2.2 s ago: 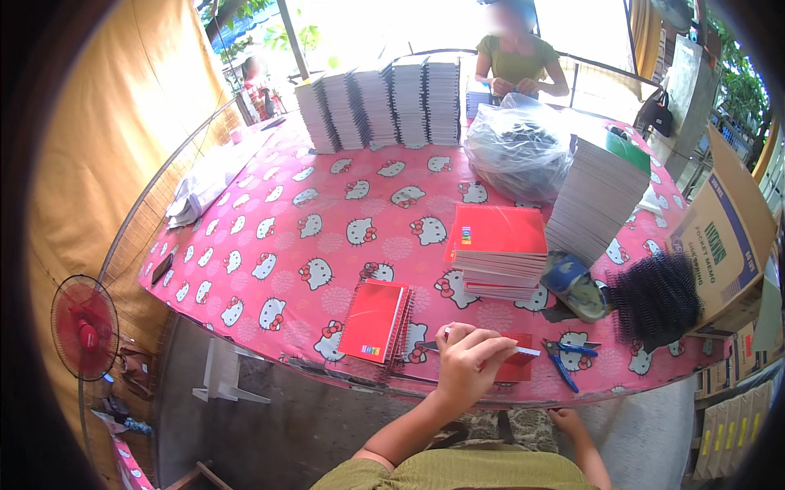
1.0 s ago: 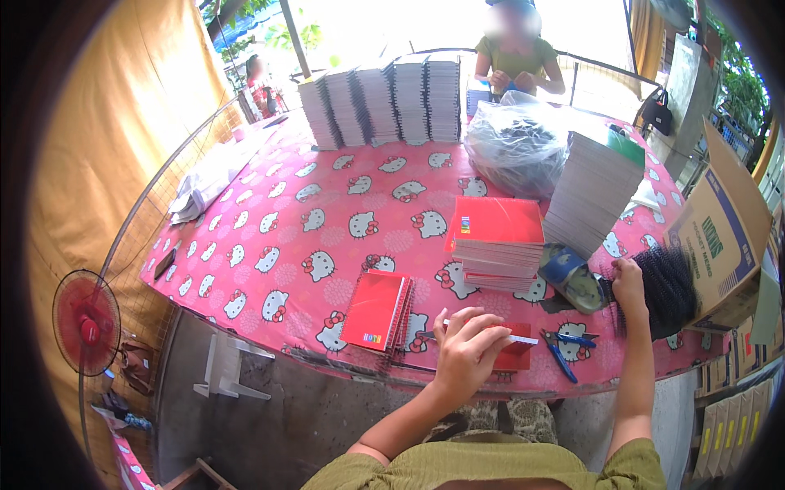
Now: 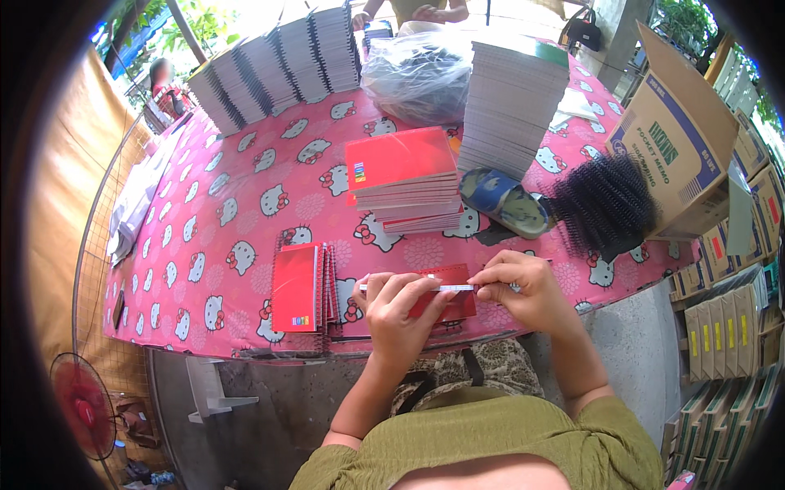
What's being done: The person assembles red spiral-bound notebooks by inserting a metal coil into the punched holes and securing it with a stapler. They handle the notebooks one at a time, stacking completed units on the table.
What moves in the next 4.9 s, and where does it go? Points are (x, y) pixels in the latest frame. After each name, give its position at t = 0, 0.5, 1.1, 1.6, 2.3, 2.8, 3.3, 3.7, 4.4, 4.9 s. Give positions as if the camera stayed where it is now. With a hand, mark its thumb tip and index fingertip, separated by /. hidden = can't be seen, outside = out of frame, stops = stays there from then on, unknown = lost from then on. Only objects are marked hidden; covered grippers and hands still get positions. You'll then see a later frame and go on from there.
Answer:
blue slipper: (505, 203) (505, 203) (505, 203) (505, 203) (503, 198) (547, 234) (539, 235) (465, 238) (505, 210) (503, 217)
red notebook: (423, 290) (424, 293) (429, 293) (430, 292) (438, 296) (441, 293) (448, 290) (448, 277) (447, 265) (435, 276)
black spiral coil: (505, 285) (503, 285) (497, 287) (495, 287) (518, 298) (520, 299) (502, 300) (478, 279) (450, 260) (450, 282)
left hand: (447, 294)/(433, 284) (448, 296)/(435, 285) (447, 297)/(438, 284) (448, 297)/(441, 285) (457, 300)/(450, 287) (462, 298)/(448, 284) (448, 293)/(425, 260) (420, 283)/(400, 258) (427, 285)/(411, 279) (445, 319)/(434, 314)
right hand: (480, 294)/(473, 278) (481, 294)/(472, 277) (475, 298)/(475, 282) (463, 291)/(472, 281) (511, 232)/(526, 208) (523, 250)/(520, 237) (492, 262)/(494, 233) (474, 248)/(477, 228) (520, 236)/(537, 214) (514, 324)/(517, 290)

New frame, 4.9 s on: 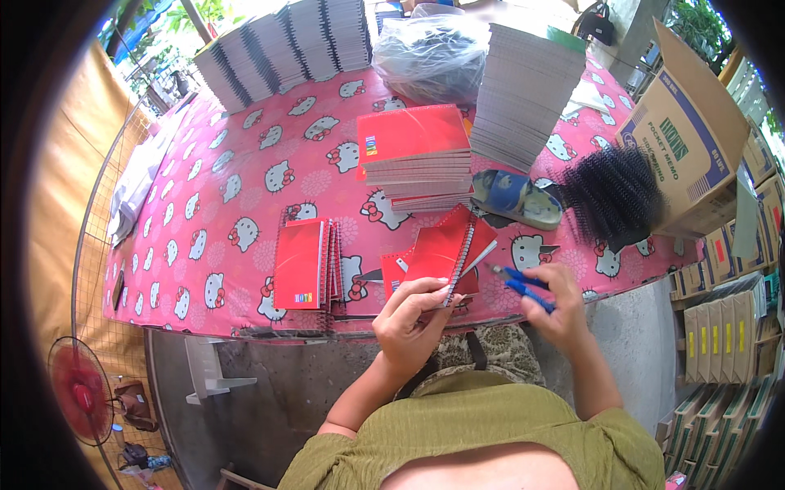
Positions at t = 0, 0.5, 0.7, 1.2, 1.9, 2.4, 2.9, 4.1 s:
blue-handled pliers: (521, 284) (481, 327) (529, 272) (563, 263) stops
red notebook: (446, 254) (452, 250) (404, 257) (301, 269) (300, 262) stops
red notebook: (472, 251) (472, 251) (472, 251) (451, 252) (433, 268) (428, 274) (433, 271) (440, 268)
black spiral coil: (461, 260) (466, 256) (405, 256) hidden hidden hidden hidden hidden
left hand: (455, 298)/(444, 292) (446, 301)/(445, 295) (379, 287)/(358, 280) (312, 234)/(315, 203) (412, 284)/(379, 241) (431, 286)/(409, 250) (445, 275)/(440, 266) (465, 277)/(456, 269)
right hand: (523, 307)/(528, 273) (511, 330)/(488, 326) (526, 296)/(526, 268) (483, 229)/(493, 205) (474, 278)/(480, 259) (457, 278)/(466, 267) (516, 237)/(524, 220) (487, 271)/(488, 257)

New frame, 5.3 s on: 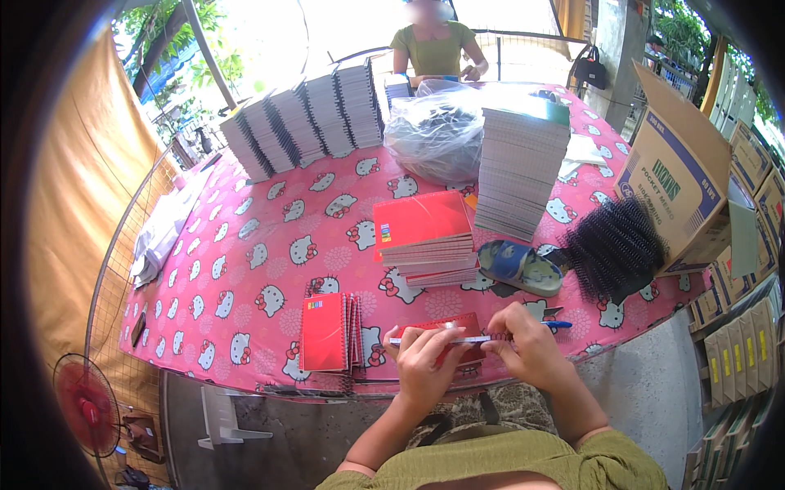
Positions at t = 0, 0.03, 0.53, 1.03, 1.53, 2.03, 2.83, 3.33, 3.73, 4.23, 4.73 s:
blue slipper: (520, 268) (520, 268) (520, 268) (520, 268) (524, 255) (497, 301) (470, 315) (538, 237) (520, 275) stops
blue-handled pliers: (557, 325) (557, 325) (557, 325) (557, 325) (557, 325) (557, 325) (557, 325) (557, 325) (557, 325) (535, 336) (450, 371)
red notebook: (443, 339) (442, 340) (442, 341) (444, 342) (443, 345) (449, 341) (439, 344) (448, 330) (450, 333) (451, 318) (438, 302)
black spiral coil: (504, 337) (504, 338) (496, 342) (494, 345) (499, 347) (498, 344) (467, 347) (451, 323) (451, 329) (451, 310) (443, 295)
left hand: (465, 346)/(460, 334) (464, 346)/(458, 334) (459, 347)/(453, 341) (459, 348)/(453, 343) (464, 350)/(455, 336) (471, 351)/(452, 327) (418, 342)/(407, 317) (417, 345)/(407, 333) (413, 336)/(399, 323) (420, 327)/(409, 317) (424, 330)/(414, 323)
right hand: (484, 339)/(491, 331) (484, 341)/(491, 332) (474, 348)/(484, 335) (476, 341)/(483, 337) (533, 284)/(543, 266) (511, 320)/(508, 291) (474, 315)/(471, 295) (531, 278)/(544, 261) (525, 317)/(542, 288) (529, 348)/(539, 325) (467, 364)/(470, 326)

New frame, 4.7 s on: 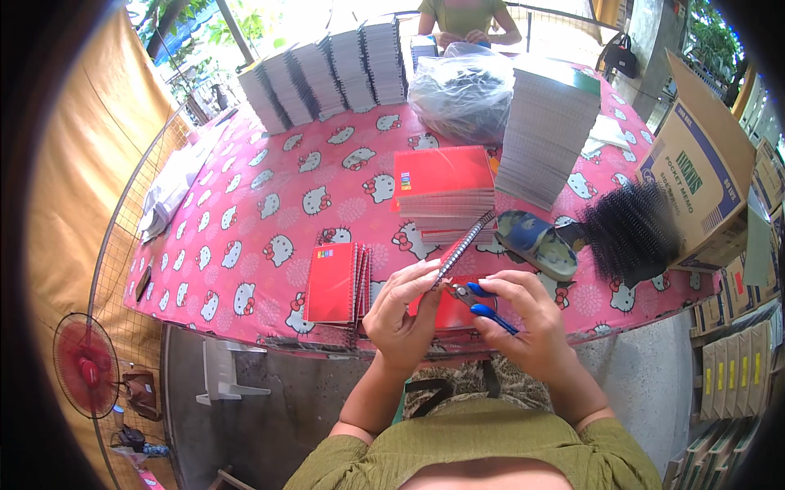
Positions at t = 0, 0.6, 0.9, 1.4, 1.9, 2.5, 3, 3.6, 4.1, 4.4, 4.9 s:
blue-handled pliers: (483, 305) (461, 331) (545, 285) (530, 279) (519, 308) stops
red notebook: (456, 255) (437, 289) (317, 275) (324, 276) stops
red notebook: (451, 314) (451, 314) (451, 314) (451, 314) (470, 291) (458, 291) (459, 290) (461, 290) (460, 292) stops
black spiral coil: (461, 250) (442, 285) hidden hidden hidden hidden hidden hidden hidden hidden hidden
black spiral coil: hidden hidden hidden hidden hidden hidden (592, 230) (527, 300) (527, 299) (519, 308) (512, 306)
left hand: (438, 284)/(429, 276) (406, 308)/(396, 311) (286, 299)/(286, 306) (301, 305)/(288, 297) (387, 316)/(353, 286) (474, 308)/(471, 295) (476, 301)/(471, 296) (476, 306)/(472, 292) (480, 308)/(472, 296) stops
right hand: (479, 324)/(486, 284) (484, 339)/(473, 331) (526, 304)/(540, 283) (504, 305)/(520, 285) (489, 296)/(506, 281) (487, 311)/(493, 293) (587, 235)/(595, 232) (511, 294)/(507, 275) (501, 292)/(508, 285) (498, 306)/(498, 299) (491, 310)/(498, 295)

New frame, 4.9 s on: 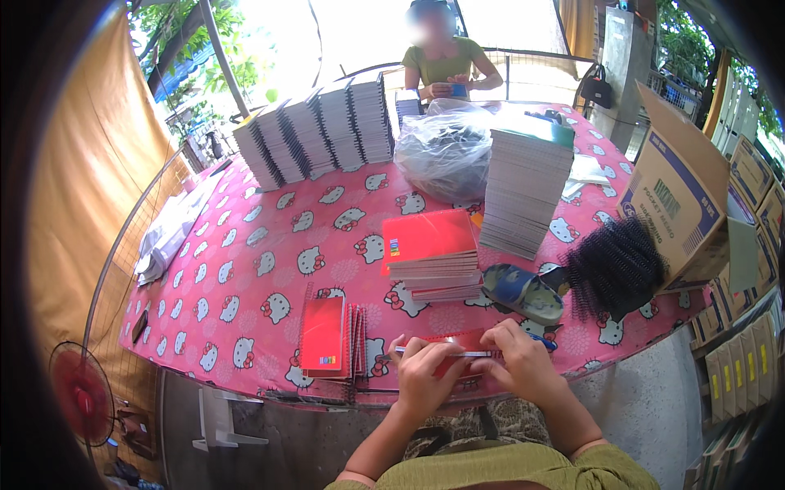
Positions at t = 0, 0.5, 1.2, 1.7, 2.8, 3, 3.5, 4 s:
blue slipper: (522, 294) (522, 294) (532, 271) (504, 321) (465, 316) (527, 255) (519, 285) (519, 285)
blue-handled pliers: (543, 342) (543, 342) (543, 342) (543, 342) (543, 342) (543, 342) (523, 342) (470, 390)
red notebook: (446, 353) (448, 353) (453, 356) (458, 355) (455, 355) (454, 355) (461, 346) (444, 341)
black spiral coil: (500, 354) (492, 356) (493, 360) (484, 359) (457, 348) (455, 352) (462, 343) (449, 338)
left hand: (465, 359)/(458, 352) (465, 359)/(461, 352) (475, 361)/(456, 349) (472, 363)/(456, 340) (419, 356)/(415, 338) (423, 360)/(415, 345) (449, 374)/(442, 374) (441, 370)/(436, 369)
right hand: (481, 360)/(486, 345) (479, 356)/(484, 350) (540, 307)/(548, 289) (515, 331)/(512, 305) (495, 316)/(495, 296) (534, 292)/(543, 274) (516, 359)/(531, 331) (477, 404)/(479, 373)

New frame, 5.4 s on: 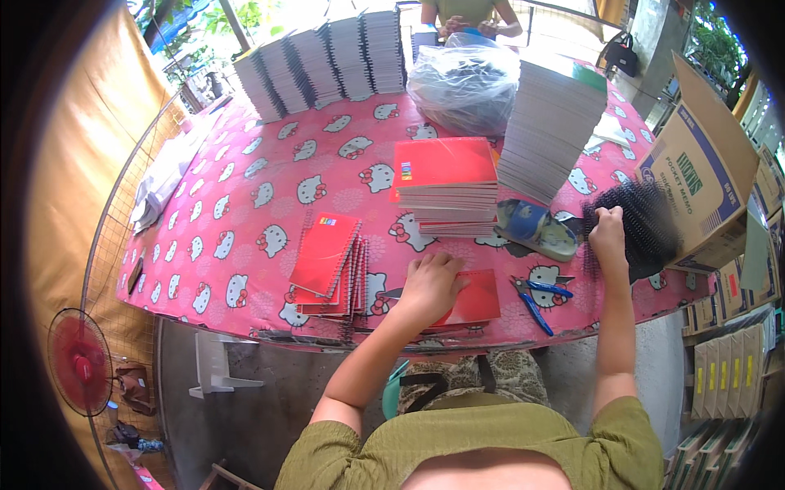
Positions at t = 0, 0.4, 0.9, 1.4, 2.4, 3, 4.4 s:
blue slipper: (536, 229) (536, 229) (536, 229) (536, 229) (531, 225) (581, 281) (530, 218)
red notebook: (461, 298) (460, 288) (461, 285) (458, 290) (462, 300) (464, 298) (454, 273)
black spiral coil: (599, 217) (525, 277) (525, 288) (517, 295) (535, 310) (526, 312) (457, 261)
left hand: (460, 276)/(459, 262) (461, 285)/(458, 272) (476, 291)/(462, 281) (469, 297)/(464, 281) (478, 310)/(472, 290) (477, 308)/(462, 291) (415, 277)/(404, 272)
right hand: (598, 220)/(599, 212) (525, 286)/(526, 272) (512, 289)/(506, 277) (486, 299)/(496, 281) (540, 246)/(553, 226) (537, 280)/(534, 262) (538, 242)/(556, 225)

